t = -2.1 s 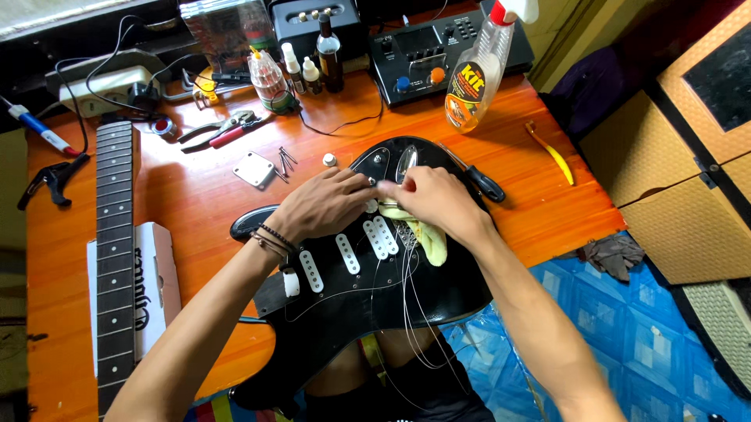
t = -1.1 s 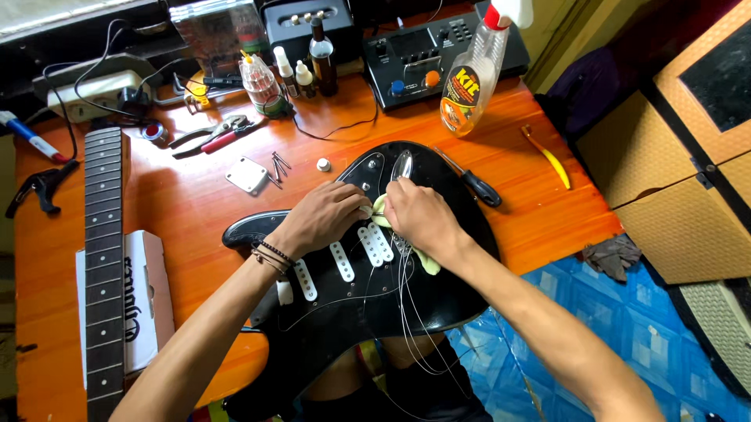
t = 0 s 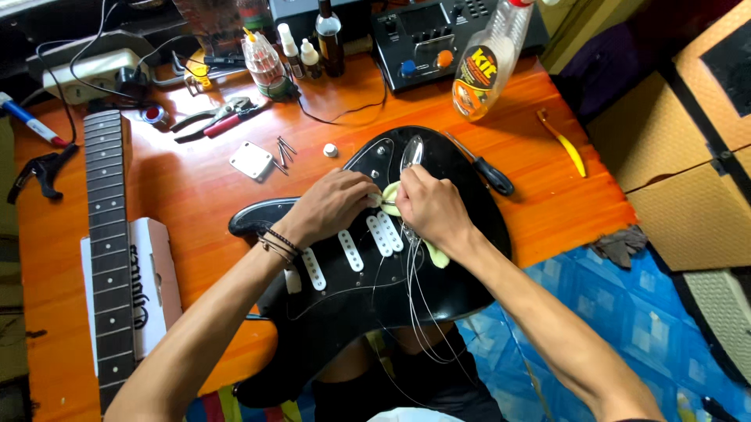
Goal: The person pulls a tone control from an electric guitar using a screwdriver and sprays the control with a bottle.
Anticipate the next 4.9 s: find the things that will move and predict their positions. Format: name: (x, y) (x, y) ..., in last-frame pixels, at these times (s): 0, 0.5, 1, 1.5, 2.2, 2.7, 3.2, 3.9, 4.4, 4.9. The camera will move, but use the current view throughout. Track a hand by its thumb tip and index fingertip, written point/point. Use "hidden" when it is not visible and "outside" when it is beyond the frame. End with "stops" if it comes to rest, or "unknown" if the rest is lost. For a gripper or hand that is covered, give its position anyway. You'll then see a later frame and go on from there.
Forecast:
stubby orange screwdriver: (395, 204) (394, 203) (415, 205) (401, 203) (400, 203) (402, 202) (431, 188) (435, 170) (413, 179) (388, 167)
pale yellow cloth: (425, 239) (425, 240) (432, 239) (432, 238) (428, 241) (430, 242) (429, 226) (430, 216) (431, 224) (426, 223)
left hand: (377, 201)/(378, 193) (381, 209)/(377, 196) (385, 209)/(382, 195) (375, 206)/(377, 192) (385, 205)/(372, 192) (382, 202)/(373, 193) (390, 211)/(377, 186) (391, 208)/(367, 189) (389, 194)/(358, 202) (379, 202)/(358, 206)
right hand: (401, 186)/(408, 192) (400, 189)/(409, 193) (406, 207)/(413, 200) (399, 205)/(404, 201) (401, 200)/(402, 195) (407, 199)/(403, 193) (413, 185)/(421, 186) (423, 171)/(430, 166) (398, 189)/(402, 177) (378, 194)/(383, 181)

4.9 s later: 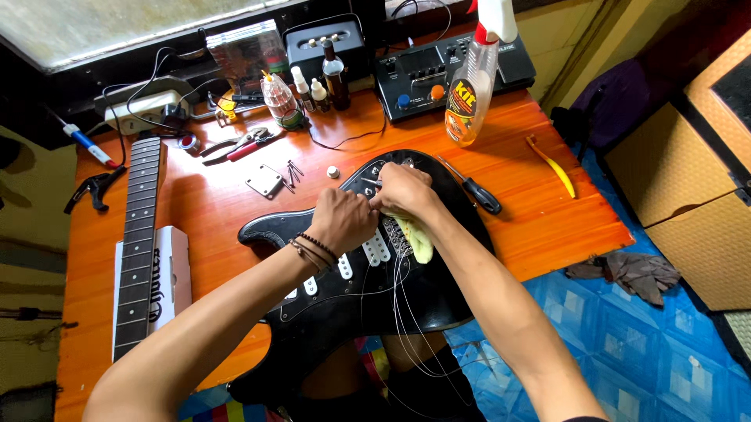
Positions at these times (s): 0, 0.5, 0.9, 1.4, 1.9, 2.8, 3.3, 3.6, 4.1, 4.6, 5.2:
stubby orange screwdriver: (379, 184) (378, 180) (381, 181) (382, 180) (382, 182) (414, 192) (395, 199) (391, 195) (396, 191) (388, 205) (391, 206)
left hand: (371, 215)/(352, 220) (369, 203)/(358, 215) (367, 215)/(355, 224) (379, 218)/(369, 206) (371, 218)/(360, 209) (363, 213)/(358, 210) (363, 215)/(364, 210) stops
right hand: (369, 207)/(376, 197) (376, 200)/(381, 191) (376, 201)/(380, 191) (379, 203)/(383, 183) (371, 209)/(377, 200) (396, 202)/(399, 191) (386, 199)/(391, 202) (381, 193)/(392, 198) (383, 192)/(395, 196) (382, 197)/(389, 196) (384, 193)/(390, 191)

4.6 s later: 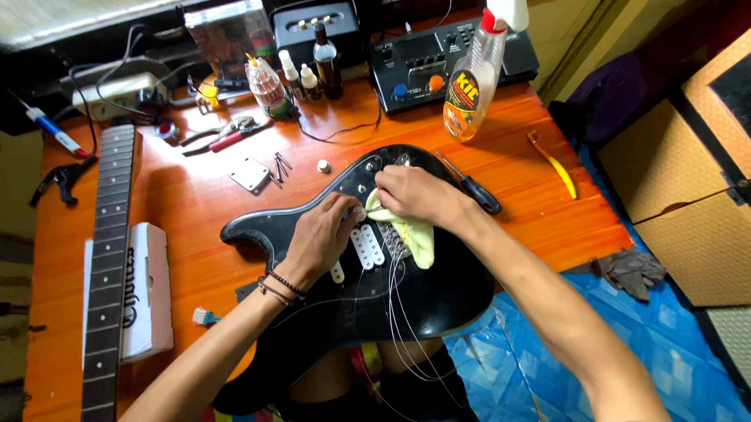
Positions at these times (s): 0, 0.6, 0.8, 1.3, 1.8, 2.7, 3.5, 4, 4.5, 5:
stubby orange screwdriver: (383, 203) (388, 202) (385, 202) (385, 204) (385, 199) (383, 200) (398, 173) (400, 181) (408, 180) (408, 180)
pale yellow cloth: (411, 231) (412, 234) (412, 234) (410, 236) (410, 233) (411, 230) (403, 222) (401, 223) (408, 247) (408, 247)
left hand: (357, 214)/(360, 206) (366, 216)/(359, 207) (369, 216)/(355, 204) (370, 219)/(340, 212) (360, 209)/(352, 211) (360, 215)/(343, 210) (353, 222)/(356, 207) (363, 225)/(356, 204) (315, 176)/(311, 175) (311, 177)/(305, 179)
right hand: (377, 194)/(384, 193) (379, 189)/(386, 188) (380, 193)/(385, 189) (388, 187)/(396, 197) (382, 193)/(388, 194) (385, 189)/(389, 189) (377, 182)/(384, 176) (387, 188)/(385, 179) (338, 221)/(358, 204) (341, 221)/(348, 206)

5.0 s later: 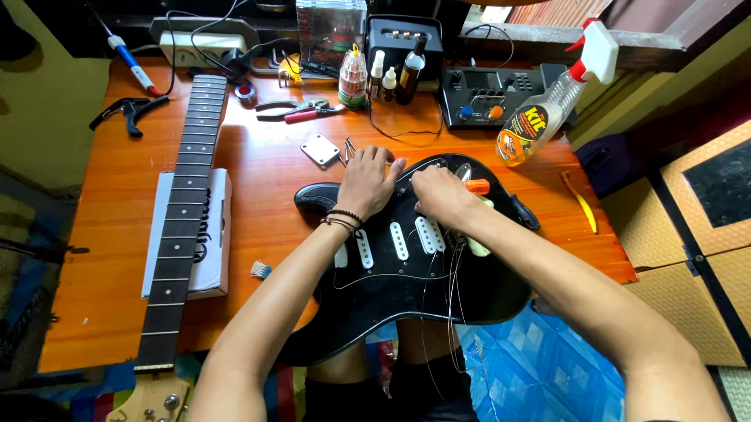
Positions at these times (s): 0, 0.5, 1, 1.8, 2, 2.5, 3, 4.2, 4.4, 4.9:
left hand: (405, 161)/(391, 163) (407, 163)/(392, 169) (412, 166)/(391, 175) (414, 167)/(391, 175) (415, 164)/(392, 177) (417, 166)/(391, 176) stops

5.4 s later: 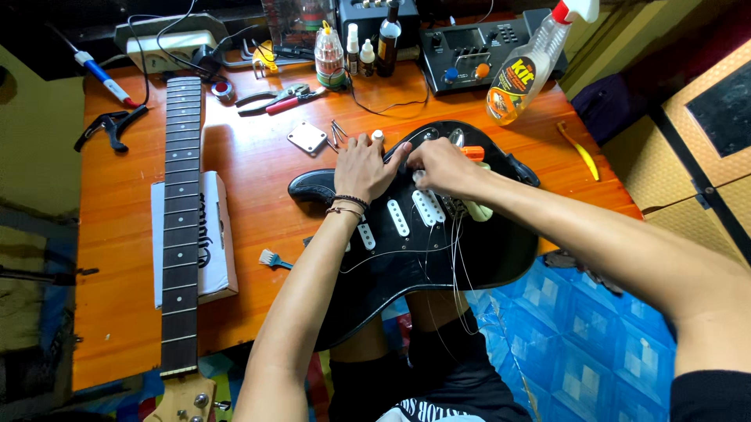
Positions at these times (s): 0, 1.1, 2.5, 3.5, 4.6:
white control knob: (419, 177) hidden (432, 159) (433, 218) (364, 217)
left hand: (407, 143)/(382, 157) (408, 148)/(382, 158) (426, 166)/(434, 144) (435, 220)/(442, 209) (373, 212)/(375, 223)
right hand: (419, 184)/(411, 172) (425, 182)/(415, 176) (435, 157)/(427, 155) (441, 215)/(425, 229) (505, 160)/(517, 196)

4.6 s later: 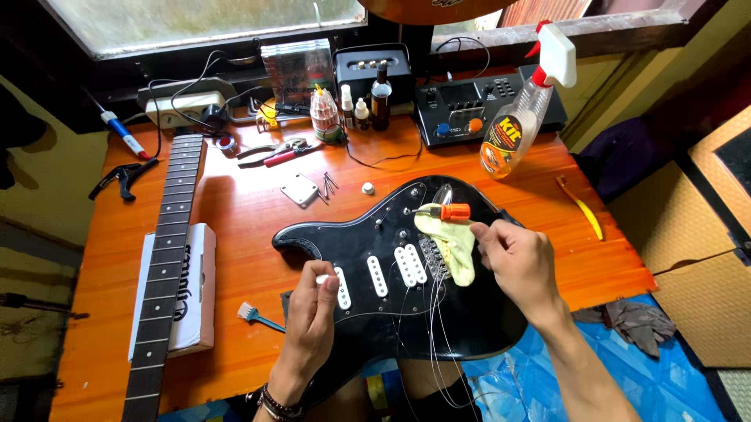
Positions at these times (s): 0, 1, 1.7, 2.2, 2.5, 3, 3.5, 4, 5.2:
white control knob: (324, 280) (350, 279) (361, 248) (295, 371) (294, 373) (284, 363) (328, 359) (360, 245) (335, 249)
left hand: (331, 277)/(338, 285) (363, 287)/(360, 265) (363, 245)/(369, 256) (348, 382)/(302, 363) (336, 396)/(298, 367) (328, 387)/(289, 357) (357, 360)/(343, 351) (368, 255)/(368, 235) (340, 253)/(343, 237)
right hand: (474, 225)/(489, 262) (509, 229)/(515, 271) (447, 228)/(449, 199) (488, 258)/(495, 231) (486, 290)/(496, 265) (488, 286)/(497, 269) (444, 226)/(441, 202) (438, 227)/(438, 214) (364, 192)/(361, 185)

